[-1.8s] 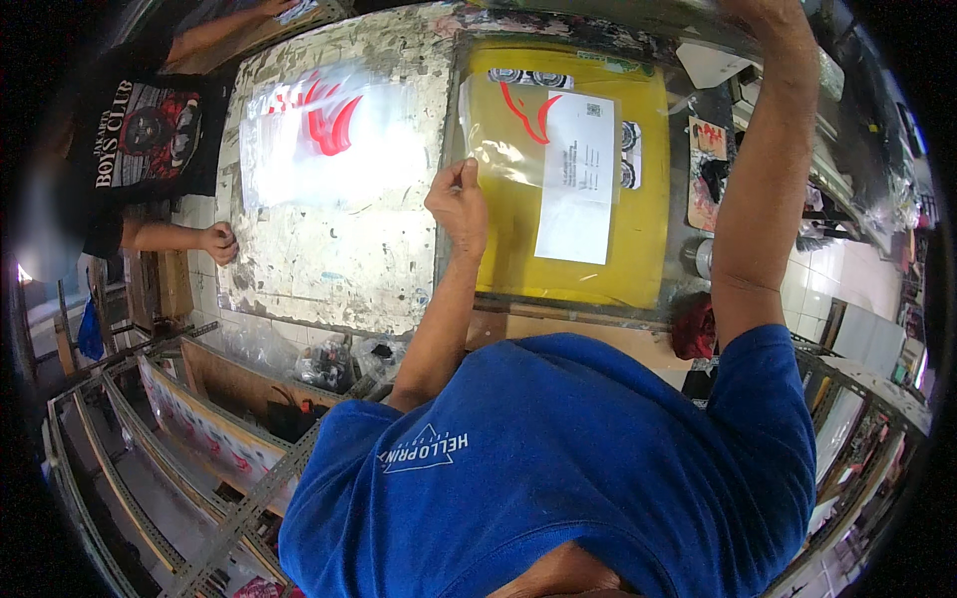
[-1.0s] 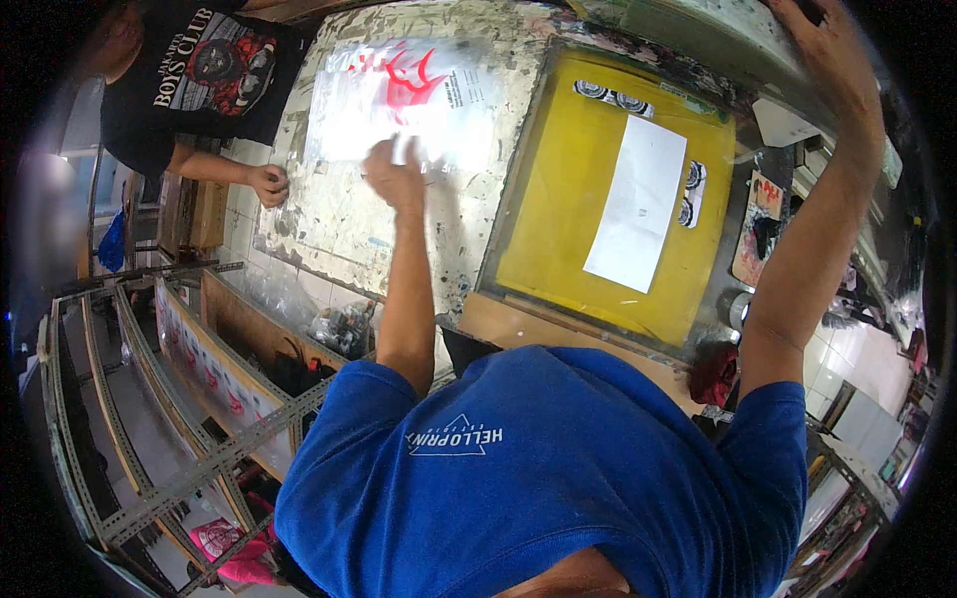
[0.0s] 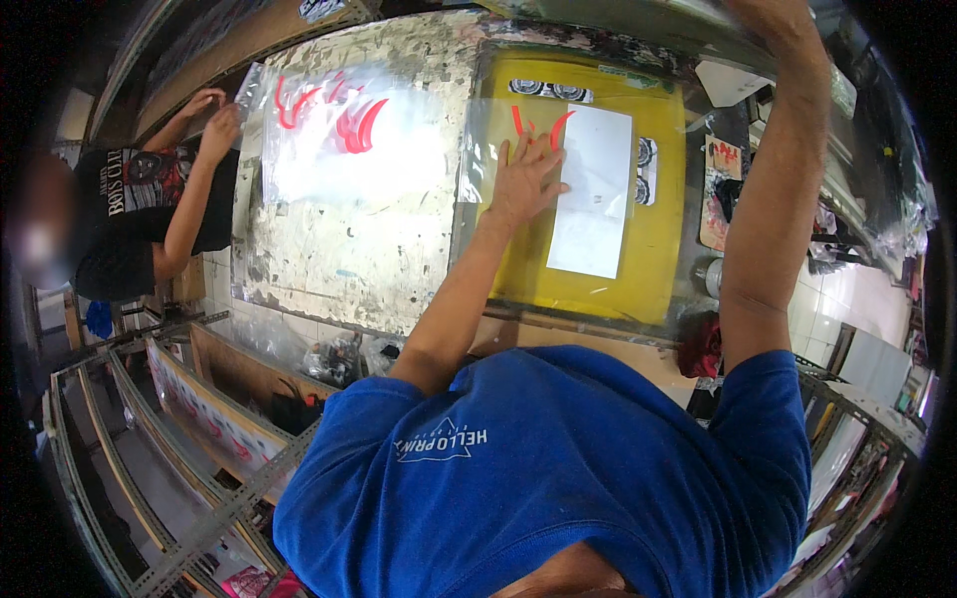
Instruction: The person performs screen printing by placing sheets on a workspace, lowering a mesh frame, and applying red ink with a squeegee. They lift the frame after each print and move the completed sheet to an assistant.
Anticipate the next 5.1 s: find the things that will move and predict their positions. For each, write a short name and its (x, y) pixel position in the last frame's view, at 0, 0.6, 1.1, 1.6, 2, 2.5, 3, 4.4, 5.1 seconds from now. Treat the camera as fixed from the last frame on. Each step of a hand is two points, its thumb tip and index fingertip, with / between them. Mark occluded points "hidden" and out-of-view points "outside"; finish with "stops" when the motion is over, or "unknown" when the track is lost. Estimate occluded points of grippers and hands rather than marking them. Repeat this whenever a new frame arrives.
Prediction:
metal-framed mesh printing screen: (673, 18) (681, 32) (595, 95) (591, 145) (586, 146) (589, 147) (609, 107) outside outside
ink-stained squeegee: hidden hidden (594, 84) (585, 209) (603, 82) (610, 41) (609, 108) outside outside
clear plastic sheet with red print: (541, 152) (547, 150) (550, 186) (550, 186) (550, 186) (550, 186) (550, 186) (339, 171) (213, 107)
left hand: (566, 188)/(561, 154) (572, 184)/(565, 146) (531, 171)/(464, 119) (515, 253)/(483, 216) (512, 258)/(482, 222) (510, 259)/(478, 224) (485, 153)/(453, 126) (343, 186)/(327, 185) (485, 180)/(475, 164)
right hand: outside outside (651, 110)/(646, 64) (589, 217)/(579, 179) (605, 91)/(595, 56) (619, 50)/(613, 23) (632, 141)/(629, 90) outside outside

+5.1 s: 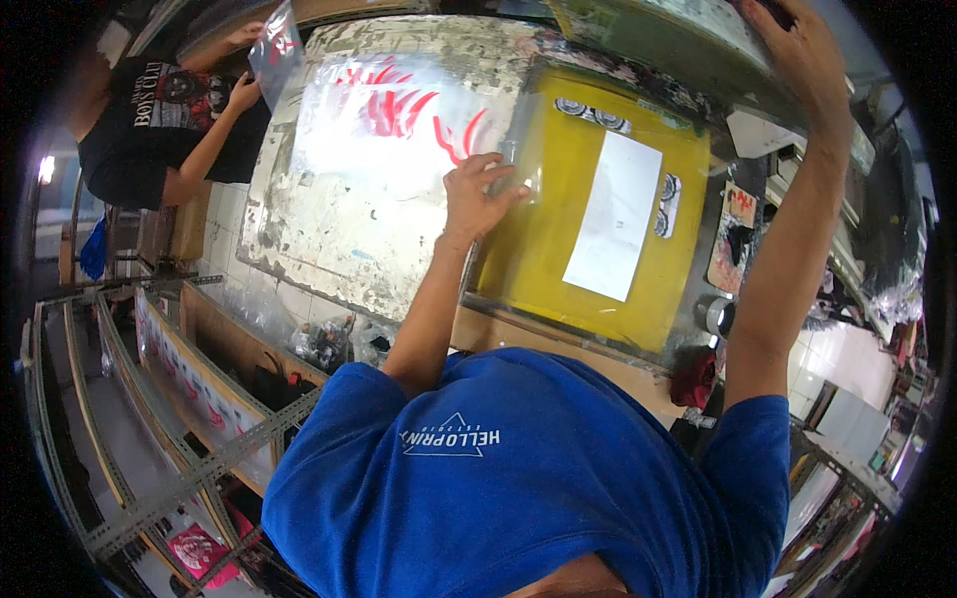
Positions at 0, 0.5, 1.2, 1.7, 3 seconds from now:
metal-framed mesh printing screen: (688, 39) (715, 66) (709, 67) (678, 70) (616, 175)
ink-stained squeegee: (763, 12) hidden hidden hidden (648, 76)
clear plastic sheet with red print: (467, 155) (573, 169) (577, 166) stops
left hand: (516, 187)/(509, 170) (605, 227)/(614, 196) (612, 224)/(619, 187) (619, 191)/(583, 123) (530, 267)/(507, 224)
right hand: (745, 1)/outside outside outside (735, 55)/(738, 28) (655, 80)/(649, 55)

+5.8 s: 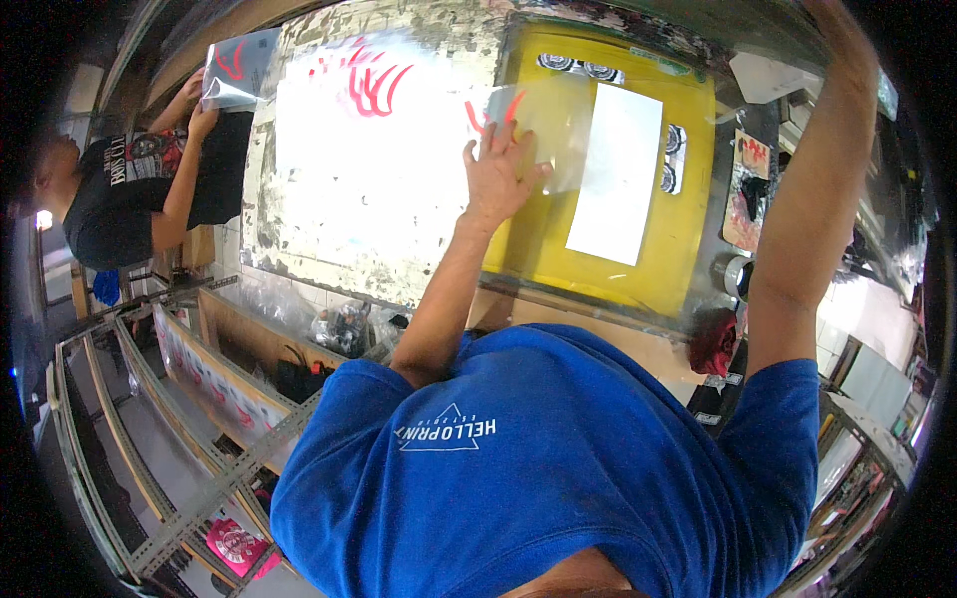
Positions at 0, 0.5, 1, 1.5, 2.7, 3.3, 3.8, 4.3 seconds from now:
metal-framed mesh printing screen: hidden hidden (715, 31) (621, 107) (612, 131) (629, 110) (720, 34) (713, 31)
ink-stained squeegee: hidden hidden hidden (628, 118) (644, 44) (632, 160) hidden hidden
clear plastic sheet with red print: (505, 138) (573, 126) (577, 128) hidden hidden hidden (583, 139) (518, 123)
left hand: (545, 168)/(534, 137) (595, 168)/(600, 134) (604, 166)/(604, 130) (544, 175)/(483, 118) (534, 239)/(499, 198) (520, 175)/(477, 138) (505, 161)/(489, 156) (433, 156)/(437, 158)

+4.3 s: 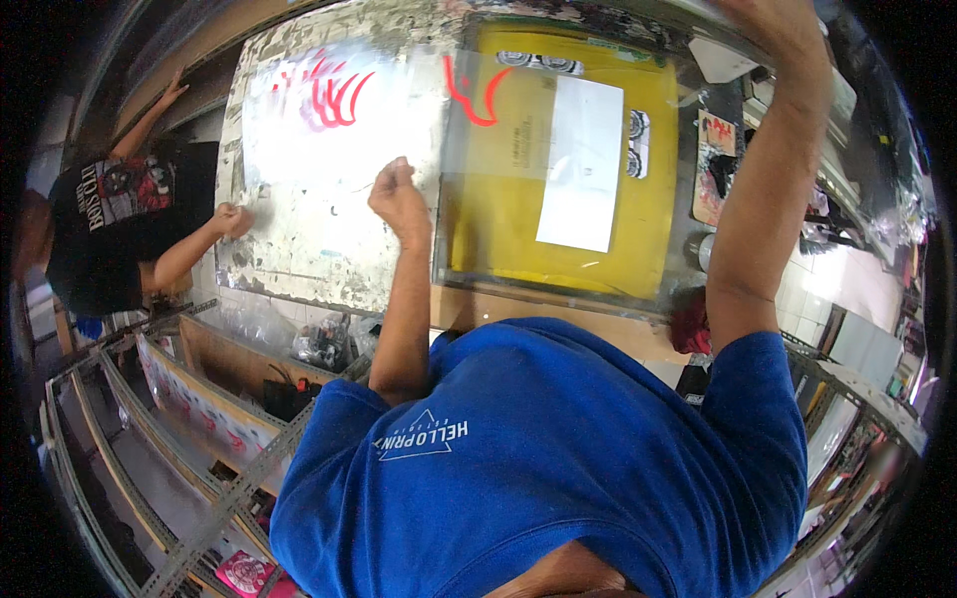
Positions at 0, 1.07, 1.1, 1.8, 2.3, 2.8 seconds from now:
metal-framed mesh printing screen: (673, 15) outside outside outside (653, 5) (585, 118)
ink-stained squeegee: hidden outside outside hidden hidden (588, 154)
clear plastic sheet with red print: (481, 117) (163, 79) (163, 79) (163, 79) hidden hidden
clear plastic sheet with red print: hidden (436, 126) (458, 131) (535, 122) (534, 123) hidden
left hand: (402, 159)/(406, 161) (479, 153)/(471, 134) (488, 158)/(478, 137) (561, 154)/(556, 118) (566, 145)/(556, 101) (509, 216)/(467, 169)
right hand: outside outside outside outside outside (600, 159)/(593, 128)

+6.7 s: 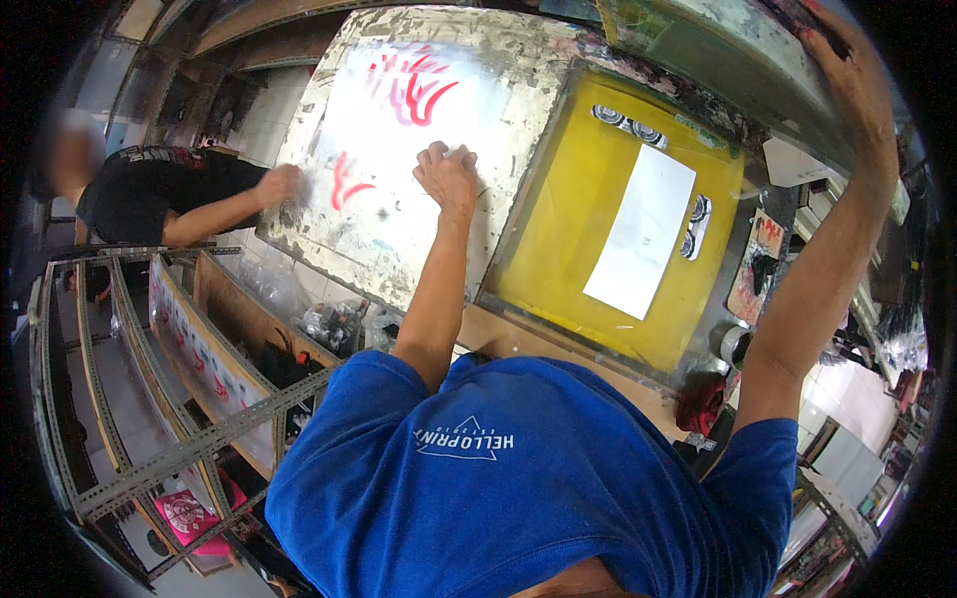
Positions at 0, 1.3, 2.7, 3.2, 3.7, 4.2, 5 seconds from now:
metal-framed mesh printing screen: (718, 52) (746, 85) (658, 191) (653, 185) (647, 188) (674, 172) (775, 118)
ink-stained squeegee: (808, 27) hidden (651, 245) (674, 162) (689, 90) (682, 209) hidden
clear plastic sheet with red print: (422, 120) (587, 183) hidden hidden hidden hidden (618, 182)
left hand: (471, 159)/(463, 148) (620, 245)/(631, 212) (556, 263)/(534, 214) (551, 275)/(530, 234) (553, 279)/(530, 234) (564, 224)/(537, 177) (548, 183)/(544, 183)
right hand: (816, 45)/(816, 12) (798, 24)/outside (647, 248)/(649, 212) (672, 179)/(670, 135) (696, 99)/(692, 72) (708, 228)/(708, 175) (802, 55)/(790, 21)

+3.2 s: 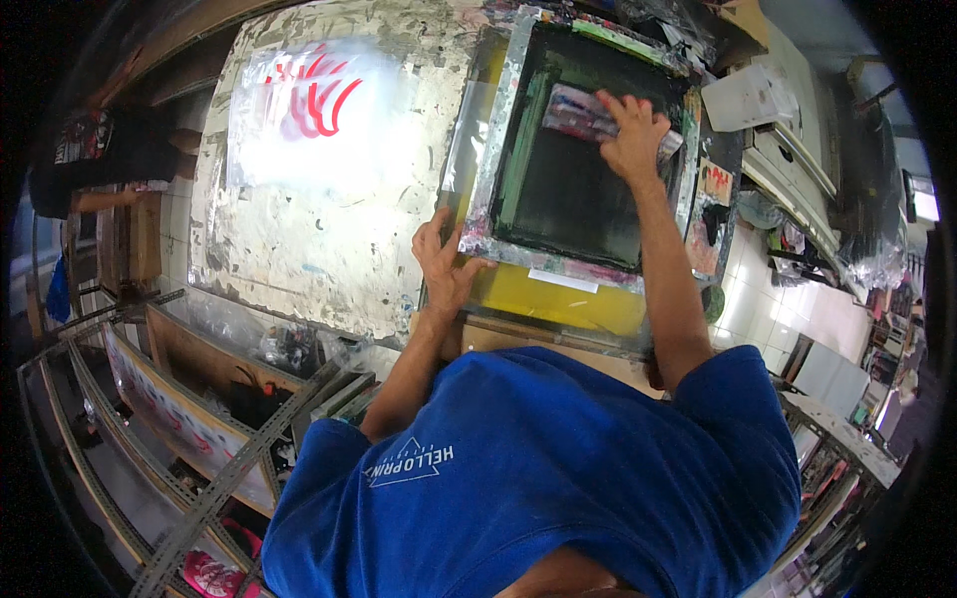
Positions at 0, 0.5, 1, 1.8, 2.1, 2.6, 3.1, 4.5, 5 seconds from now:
metal-framed mesh printing screen: (586, 149) (581, 154) (611, 142) (729, 77) (700, 58) (668, 33) (678, 33) (655, 47) (592, 152)
ink-stained squeegee: (606, 121) (615, 43) (624, 181) hidden hidden (778, 16) (780, 18) hidden (585, 224)
clear plastic sheet with red print: hidden hidden hidden (548, 153) (467, 134) (288, 161) (288, 161) hidden hidden
clear plastic sheet with red print: hidden hidden hidden hidden hidden (333, 131) (377, 135) (550, 161) hidden
left hand: (493, 262)/(463, 224) (495, 266)/(462, 225) (495, 215)/(458, 171) (472, 168)/(468, 168) (371, 160)/(369, 159) (339, 170)/(326, 159) (420, 161)/(412, 154) (580, 172)/(539, 101) (497, 253)/(463, 204)
right hand: (606, 138)/(599, 93) (623, 51)/(617, 24) (656, 197)/(650, 142) (765, 11)/outside (765, 6)/outside (763, 15)/outside (766, 17)/outside (722, 72)/(722, 37) (586, 226)/(583, 186)

